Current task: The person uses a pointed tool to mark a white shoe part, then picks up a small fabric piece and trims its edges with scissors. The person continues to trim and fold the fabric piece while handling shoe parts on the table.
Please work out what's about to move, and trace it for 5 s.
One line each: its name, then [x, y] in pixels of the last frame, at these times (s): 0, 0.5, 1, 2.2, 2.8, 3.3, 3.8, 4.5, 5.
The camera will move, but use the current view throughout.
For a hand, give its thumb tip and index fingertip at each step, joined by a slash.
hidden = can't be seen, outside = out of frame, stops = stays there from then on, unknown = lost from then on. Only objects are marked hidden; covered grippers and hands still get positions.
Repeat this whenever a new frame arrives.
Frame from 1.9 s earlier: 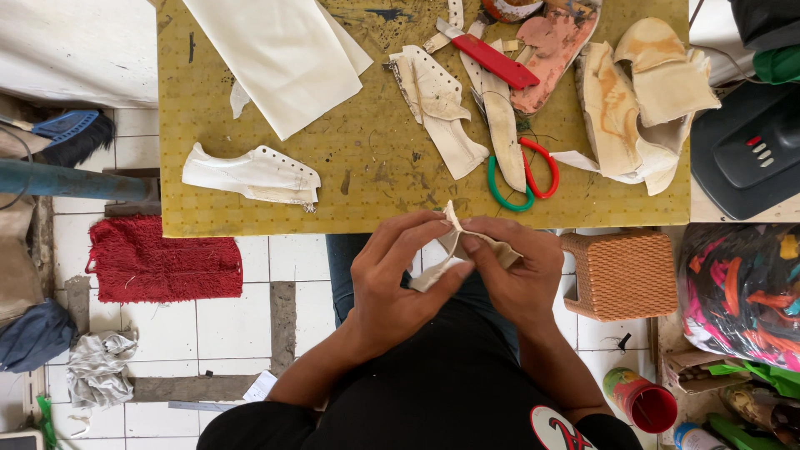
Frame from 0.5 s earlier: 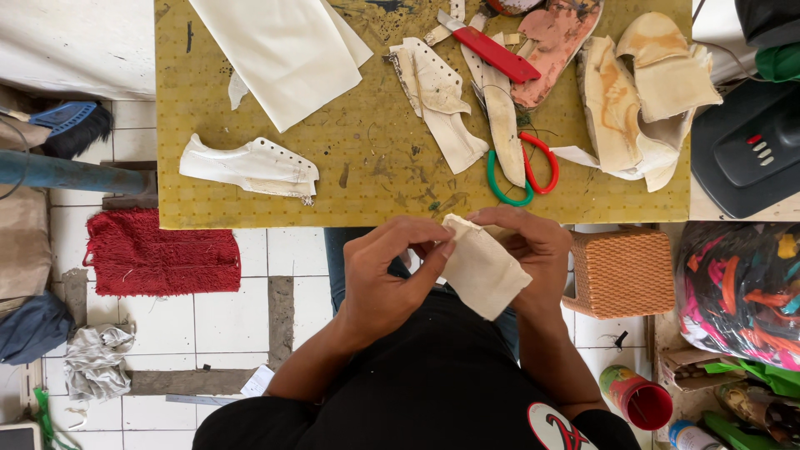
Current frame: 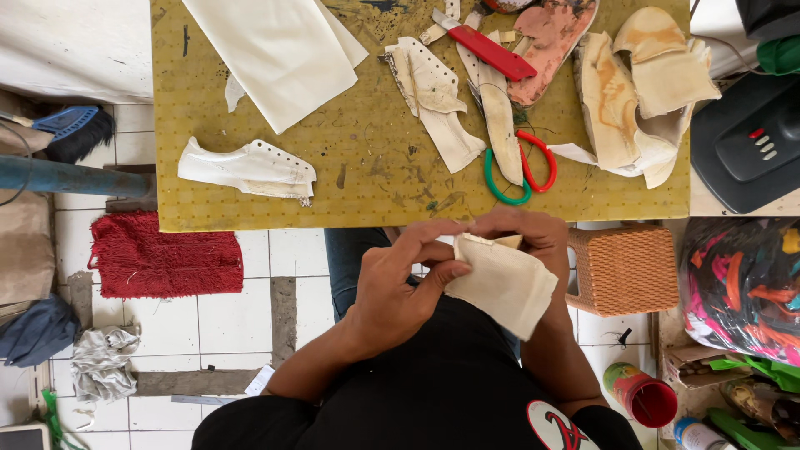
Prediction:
cream fabric shoe tongue piece: [502, 283] [474, 290] [474, 276] [483, 272] [517, 261] [513, 272] [499, 294] [472, 295] [476, 307]
left hand: [466, 258]/[460, 223] [453, 235]/[444, 195] [459, 234]/[466, 213] [449, 244]/[454, 235] [461, 248]/[468, 244] [465, 246]/[461, 233] [461, 244]/[467, 240] [447, 241]/[454, 237] [460, 266]/[459, 261]
right hand: [462, 260]/[475, 228] [443, 243]/[460, 216] [458, 235]/[471, 207] [474, 247]/[484, 229] [474, 227]/[473, 227] [475, 235]/[479, 230] [468, 256]/[468, 253] [455, 287]/[462, 267] [467, 251]/[474, 247]

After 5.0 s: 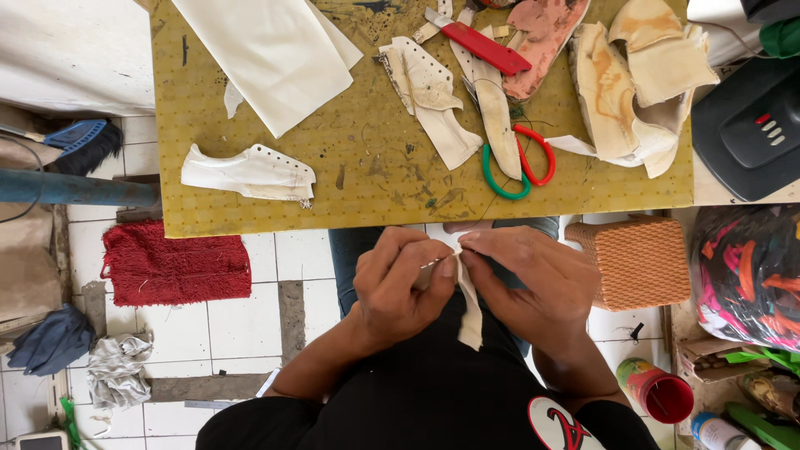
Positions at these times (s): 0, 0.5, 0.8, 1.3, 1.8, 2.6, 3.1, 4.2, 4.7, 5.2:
cream fabric shoe tongue piece: [469, 300] [447, 313] [440, 318] [443, 274] [472, 275] [489, 263] [472, 251] [483, 254] [492, 255] [499, 262]
small square fabric label with round logo: hidden hidden hidden hidden [445, 281] [451, 270] [443, 259] [431, 269] [421, 265] [428, 262]
left hand: [452, 260]/[451, 255] [460, 266]/[456, 266] [451, 256]/[463, 265] [440, 237]/[444, 237] [445, 251]/[451, 256] [439, 247]/[445, 257] [428, 248]/[431, 254] [475, 276]/[442, 239] [449, 254]/[435, 263] [459, 252]/[444, 246]
right hand: [458, 244]/[464, 240] [466, 263]/[483, 267] [474, 267]/[495, 268] [464, 278]/[482, 205] [461, 238]/[484, 209] [473, 233]/[489, 221] [459, 239]/[483, 228] [448, 246]/[469, 235] [442, 253]/[464, 233] [465, 244]/[461, 239]

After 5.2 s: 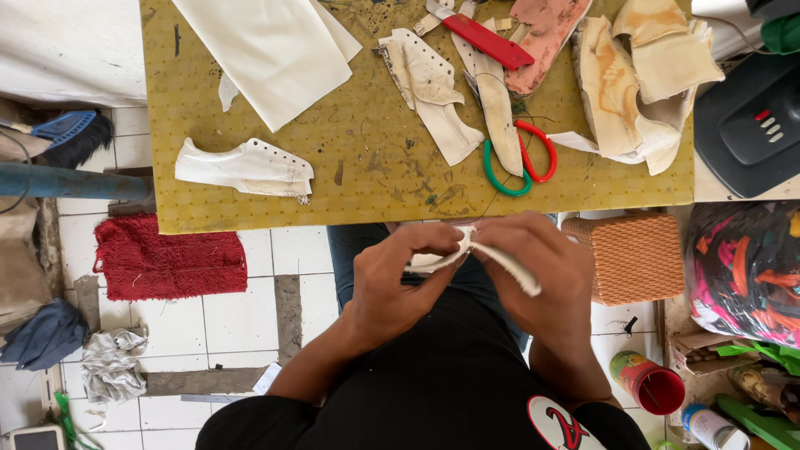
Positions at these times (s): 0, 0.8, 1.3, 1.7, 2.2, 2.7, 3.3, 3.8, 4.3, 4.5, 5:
cream fabric shoe tongue piece: [504, 262] [502, 283] [509, 296] [512, 269] [490, 247] [494, 271] [489, 271] [502, 270] [506, 270] [504, 270] [500, 275]
small square fabric label with round logo: [431, 261] [448, 277] [446, 283] [442, 283] [441, 270] [442, 263] hidden hidden [461, 293] stops
left hand: [463, 252]/[448, 246] [463, 259]/[473, 245] [471, 262]/[468, 243] [463, 265]/[464, 263] [453, 251]/[443, 266] [463, 247]/[453, 248] [456, 246]/[457, 239] [451, 247]/[459, 259] [455, 261]/[463, 257] [458, 249]/[467, 257] [451, 238]/[458, 243]
right hand: [469, 243]/[466, 239] [478, 252]/[478, 250] [485, 268]/[482, 259] [489, 262]/[482, 245] [473, 246]/[467, 230] [470, 245]/[463, 240] [468, 238]/[462, 240] [458, 260]/[464, 247] [471, 252]/[473, 252] [475, 248]/[476, 252] [459, 250]/[468, 244]

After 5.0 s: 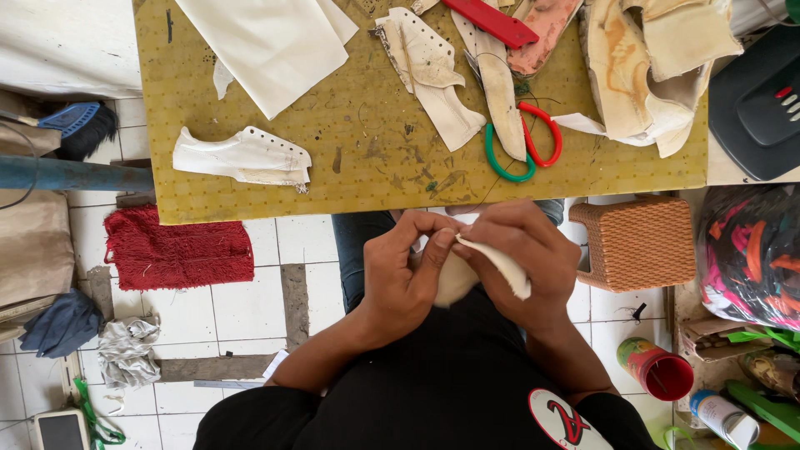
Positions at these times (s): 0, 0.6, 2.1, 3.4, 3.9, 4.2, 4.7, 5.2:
cream fabric shoe tongue piece: [498, 264] [461, 237] [460, 282] [481, 247] [489, 236] [498, 236] [481, 240] [491, 233]
small square fabric label with round logo: [454, 279] hidden hidden [446, 256] [464, 257] [463, 258] [459, 263] [457, 271]
left hand: [447, 227]/[455, 232] [431, 230]/[436, 237] [460, 235]/[460, 245] [429, 226]/[442, 239] [441, 239]/[453, 256] [433, 232]/[445, 248] [471, 265]/[449, 235] [448, 236]/[443, 232]
right hand: [456, 239]/[464, 232] [462, 254]/[473, 250] [438, 266]/[464, 235] [472, 219]/[479, 219] [471, 225]/[499, 225] [460, 235]/[499, 209] [462, 227]/[500, 229] [460, 235]/[504, 208]

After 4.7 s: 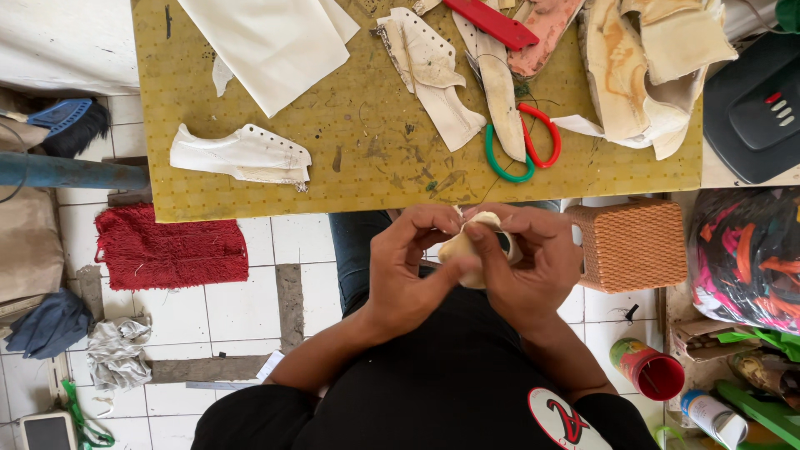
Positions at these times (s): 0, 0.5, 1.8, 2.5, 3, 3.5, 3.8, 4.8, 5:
cream fabric shoe tongue piece: [485, 238] [494, 231] [485, 252] [489, 235] [508, 252] [472, 231] [439, 221] [452, 238] [439, 229]
small square fabric label with round logo: [462, 260] [461, 269] [445, 266] [440, 250] [370, 177] [357, 72] stops
left hand: [475, 262]/[453, 232] [452, 234]/[446, 230] [445, 236]/[439, 234] [441, 237]/[436, 234] [331, 151]/[332, 151] [466, 229]/[459, 210] [418, 215]/[413, 214] [456, 263]/[414, 177] [434, 235]/[431, 220]
right hand: [466, 225]/[504, 227] [464, 233]/[508, 206] [465, 243]/[501, 189] [466, 247]/[494, 178] [528, 216]/[570, 146] [507, 199]/[565, 150] [501, 202]/[547, 144] [466, 207]/[504, 125] [493, 145]/[518, 89]

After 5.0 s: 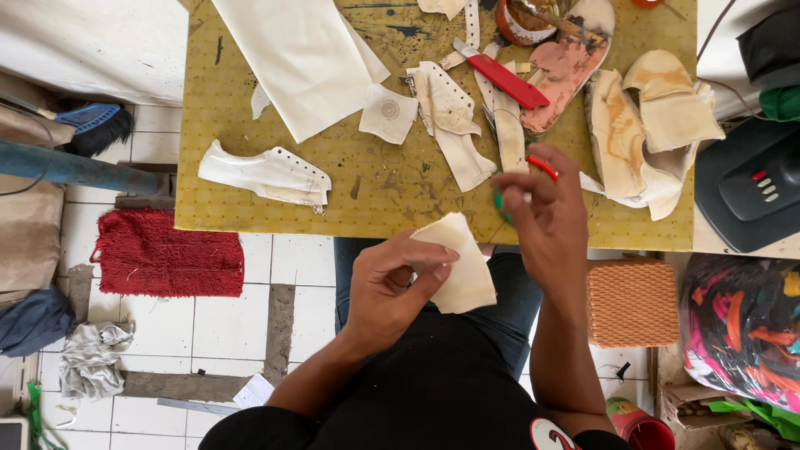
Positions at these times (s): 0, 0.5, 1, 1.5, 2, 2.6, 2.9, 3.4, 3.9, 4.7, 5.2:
cream fabric shoe tongue piece: [455, 262] [448, 286] [420, 262] [412, 258] [427, 284] [442, 291] [445, 299] [442, 302] [436, 293] [441, 292] [446, 295]
scissors with red and green handles: [515, 171] [515, 171] [510, 181] [507, 199] [520, 257] [499, 349] [501, 353] [498, 354] [493, 350] stops
left hand: [450, 268]/[448, 254] [448, 278]/[449, 271] [422, 254]/[422, 249] [424, 255]/[422, 244] [444, 276]/[431, 251] [459, 286]/[445, 257] [462, 294]/[454, 267] [464, 292]/[454, 270] [460, 278]/[445, 261] [463, 276]/[446, 258] [467, 278]/[449, 263]
right hand: [508, 192]/[534, 146] [513, 195]/[520, 142] [528, 200]/[532, 168] [514, 242]/[527, 183] [515, 305]/[516, 240] [519, 421]/[468, 328] [522, 424]/[476, 333] [509, 419]/[474, 327] [507, 410]/[464, 321] [492, 386]/[469, 313] [493, 390]/[472, 315]

